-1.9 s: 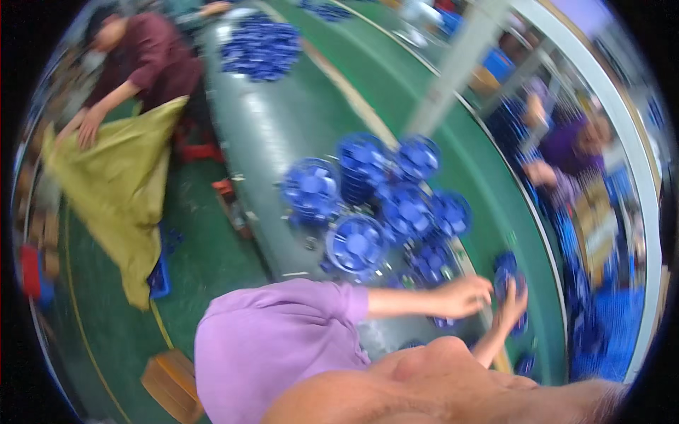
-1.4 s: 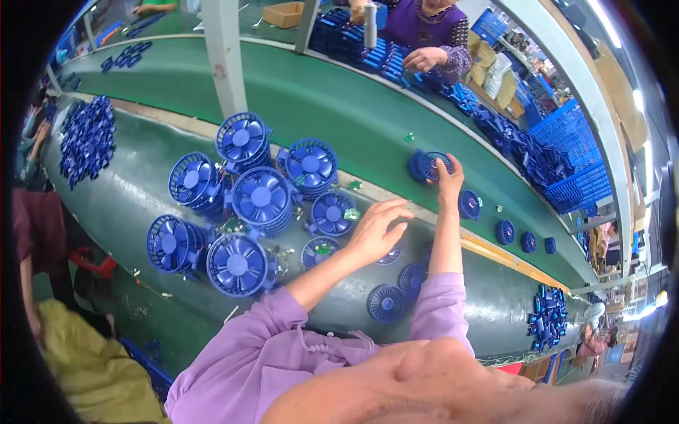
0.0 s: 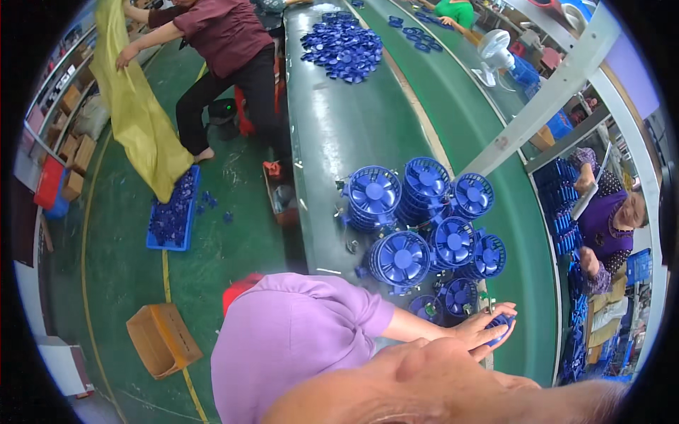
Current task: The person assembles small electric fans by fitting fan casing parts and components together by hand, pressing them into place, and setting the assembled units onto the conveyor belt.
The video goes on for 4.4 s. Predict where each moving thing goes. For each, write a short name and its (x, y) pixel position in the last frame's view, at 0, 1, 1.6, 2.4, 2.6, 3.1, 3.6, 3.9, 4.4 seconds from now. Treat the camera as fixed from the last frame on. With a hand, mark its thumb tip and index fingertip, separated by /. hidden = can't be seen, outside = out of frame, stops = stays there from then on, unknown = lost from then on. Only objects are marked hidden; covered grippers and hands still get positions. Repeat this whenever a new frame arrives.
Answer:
assembled blue fan head: hidden (520, 362) (520, 362) (520, 362) (520, 362) (520, 362) (520, 362) outside outside
blue fan housing with blades: (499, 326) (452, 344) (447, 344) (472, 331) (470, 326) (475, 323) (507, 377) (506, 385) (506, 385)
round blue fan grille: (475, 387) (475, 387) (465, 389) (488, 337) (478, 331) (483, 330) (510, 377) (508, 385) (508, 385)
left hand: (502, 329)/(509, 316) (474, 311)/(485, 313) (458, 327)/(464, 324) (492, 310)/(495, 317) (490, 303)/(495, 317) (488, 324)/(495, 315) (470, 347)/(489, 327) (454, 361)/(468, 357) (424, 378)/(433, 380)
right hand: (490, 332)/(499, 319) (469, 350)/(489, 343) (453, 382)/(475, 383) (487, 341)/(507, 335) (480, 335)/(502, 328) (481, 348)/(499, 322) (512, 377)/(519, 379) (510, 421)/outside (493, 423)/outside

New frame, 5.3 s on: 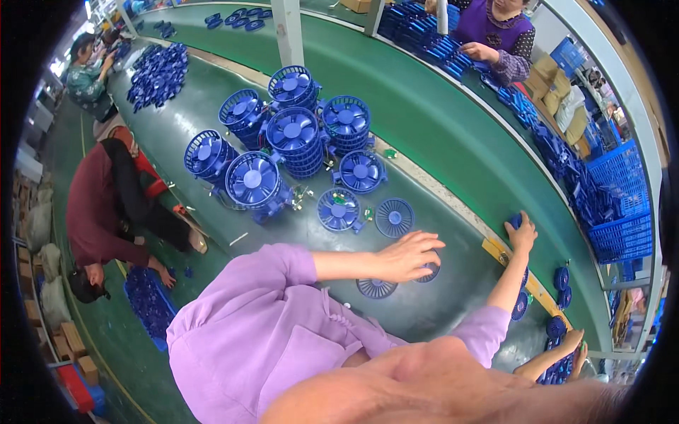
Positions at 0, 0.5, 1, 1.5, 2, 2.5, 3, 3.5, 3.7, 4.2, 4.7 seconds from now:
blue fan housing with blades: (516, 225) (495, 265) stops
blue fan housing with blades: (361, 171) (367, 171) (384, 174) (420, 167) (407, 163) (402, 193) (412, 188) (426, 182) (415, 177) (536, 263) hidden
round blue fan grille: (516, 223) (496, 264) stops
round blue fan grille: (394, 217) (394, 217) (394, 217) (395, 221) (456, 201) (411, 194) (419, 188) (430, 183) (417, 178) (538, 262) hidden
left hand: (423, 270)/(433, 260) (370, 167)/(378, 162) (379, 145)/(378, 138) (410, 181)/(419, 152) (398, 141)/(418, 138) (414, 165)/(429, 173) (420, 208)/(420, 185) (406, 188)/(405, 166) (408, 192)/(406, 169) (423, 211)/(431, 193) (414, 225)/(422, 214)
right hand: (504, 225)/(520, 210) (435, 243)/(452, 222) (456, 261)/(474, 250) (388, 239)/(398, 203) (457, 209)/(457, 200) (407, 195)/(428, 166) (434, 199)/(415, 182) (410, 191)/(417, 166) (410, 188)/(413, 168) (526, 258)/(548, 259) (508, 259)/(520, 252)

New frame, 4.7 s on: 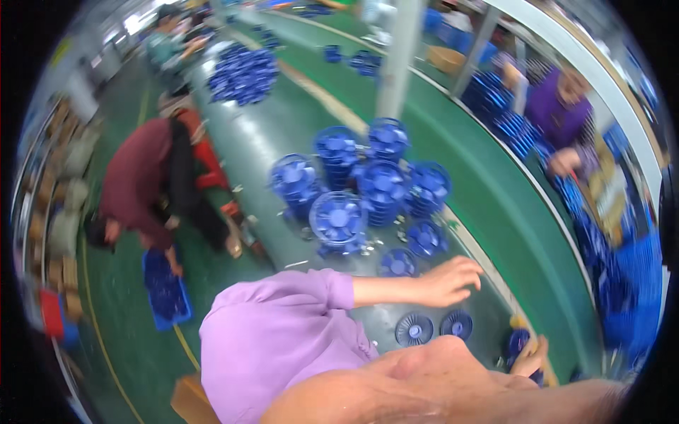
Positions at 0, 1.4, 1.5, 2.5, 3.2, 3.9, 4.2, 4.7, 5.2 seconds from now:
blue fan housing with blades: (398, 265) (398, 265) (398, 265) (422, 271) (399, 255) (427, 272) (438, 267) (489, 310) (497, 404)
blue fan housing with blades: (424, 237) (424, 237) (424, 237) (424, 237) (424, 237) (424, 237) (424, 237) (424, 237) (447, 256)
round blue fan grille: (456, 325) hidden hidden (470, 303) (422, 251) (436, 277) (442, 269) (487, 308) (496, 409)
left hand: (462, 295)/(472, 286) (423, 283)/(434, 275) (423, 282)/(432, 273) (423, 277)/(433, 252) (426, 241)/(441, 250) (429, 294)/(439, 254) (432, 277)/(440, 238) (444, 285)/(459, 253) (437, 250)/(448, 228)
right hand: (528, 340)/(540, 336) (446, 333)/(459, 321) (448, 344)/(473, 324) (473, 307)/(486, 287) (400, 278)/(434, 247) (448, 299)/(434, 261) (437, 281)/(450, 252) (479, 308)/(500, 298) (466, 353)/(487, 345)

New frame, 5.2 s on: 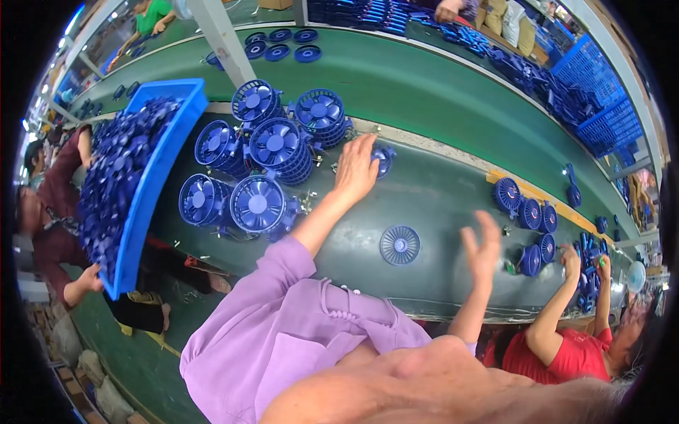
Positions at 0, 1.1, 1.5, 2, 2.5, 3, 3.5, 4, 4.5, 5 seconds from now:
blue fan housing with blades: (380, 161) (378, 164) (382, 157) (385, 164) (445, 156) (542, 226) (543, 247) stops
round blue fan grille: (400, 245) (379, 158) (379, 157) (384, 163) (448, 155) (544, 226) (544, 247) stops
left hand: (368, 162)/(364, 136) (363, 142)/(380, 143) (380, 155)/(375, 138) (398, 170)/(387, 146) (391, 176)/(383, 152) (395, 182)/(396, 163) (397, 181)/(399, 164) (398, 176)/(399, 161) (379, 231)/(380, 216) (377, 242)/(376, 236)
right hand: (462, 231)/(476, 213) (383, 167)/(390, 137) (396, 172)/(390, 147) (409, 157)/(382, 151) (432, 160)/(453, 142) (534, 218)/(553, 220) (453, 190)/(463, 179) (430, 175)/(440, 164) (432, 170)/(441, 159) (435, 172)/(443, 162)

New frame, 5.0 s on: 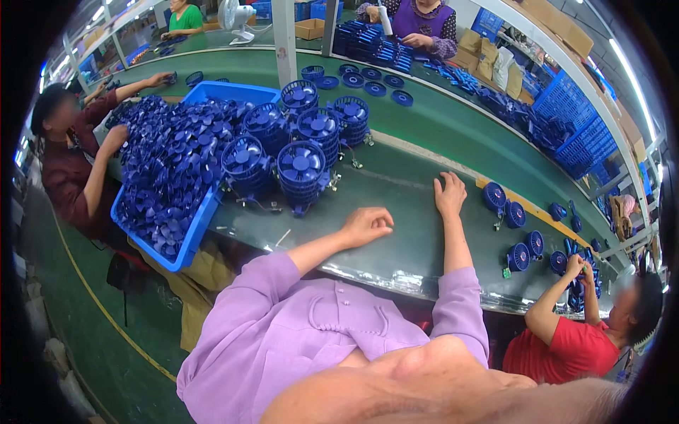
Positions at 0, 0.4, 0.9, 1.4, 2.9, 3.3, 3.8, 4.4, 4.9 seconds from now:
empty blue fan casing: (313, 73) (313, 73) (321, 73) (335, 73) (219, 93) (219, 93) (219, 93) hidden hidden
round blue fan grille: (394, 81) (394, 81) (394, 81) (394, 81) (394, 81) (394, 81) (438, 90) (418, 110) (382, 157)
round blue fan grille: (375, 88) (375, 88) (375, 88) (375, 88) (375, 88) (375, 88) (426, 98) (418, 129) (404, 222)
round blue fan grille: (353, 79) (353, 79) (353, 79) (353, 79) (353, 79) (353, 79) (353, 79) (353, 79) (411, 91)
round blue fan grille: (371, 73) (371, 73) (371, 73) (371, 73) (371, 73) (371, 73) (371, 73) (371, 73) (424, 83)
left hand: (387, 230)/(387, 225) (389, 236)/(388, 233) (388, 247)/(391, 243) (394, 245)/(397, 240) (385, 239)/(386, 235) (391, 224)/(394, 222) (393, 212)/(396, 212) stops
right hand: (435, 182)/(442, 174) (407, 135)/(411, 124) (331, 91)/(332, 89) (343, 82)/(344, 81) (418, 105)/(420, 96) (423, 115)/(434, 110) (433, 116)/(446, 105) (431, 131)/(421, 121) (410, 102)/(410, 92)

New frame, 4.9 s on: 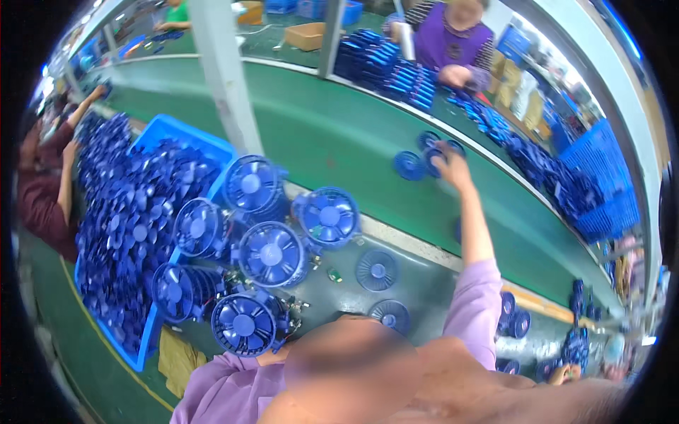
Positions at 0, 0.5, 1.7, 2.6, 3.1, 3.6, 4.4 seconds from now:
round blue fan grille: (435, 161) (436, 191) (361, 296) stops
round blue fan grille: (454, 149) (452, 167) (411, 298) stops
round blue fan grille: (408, 165) (408, 165) (408, 165) (385, 237) (348, 275) stops
round blue fan grille: (429, 141) (429, 141) (463, 201) (377, 252) (372, 303) (269, 268) (145, 252)
blue fan housing with blades: (329, 216) (329, 216) (329, 216) (329, 216) (329, 216) (338, 218) (370, 232)
left hand: (374, 336)/(380, 332) (387, 334)/(390, 333) (375, 337)/(381, 332) (378, 350)/(386, 346) (327, 369)/(337, 360) (365, 369)/(372, 364) (370, 368)/(380, 364)
right hand: (429, 160)/(431, 146) (436, 170)/(447, 171) (451, 206)/(466, 191) (394, 225)/(395, 215) (407, 231)/(403, 220) (361, 202)/(369, 170) (368, 252)/(399, 201)

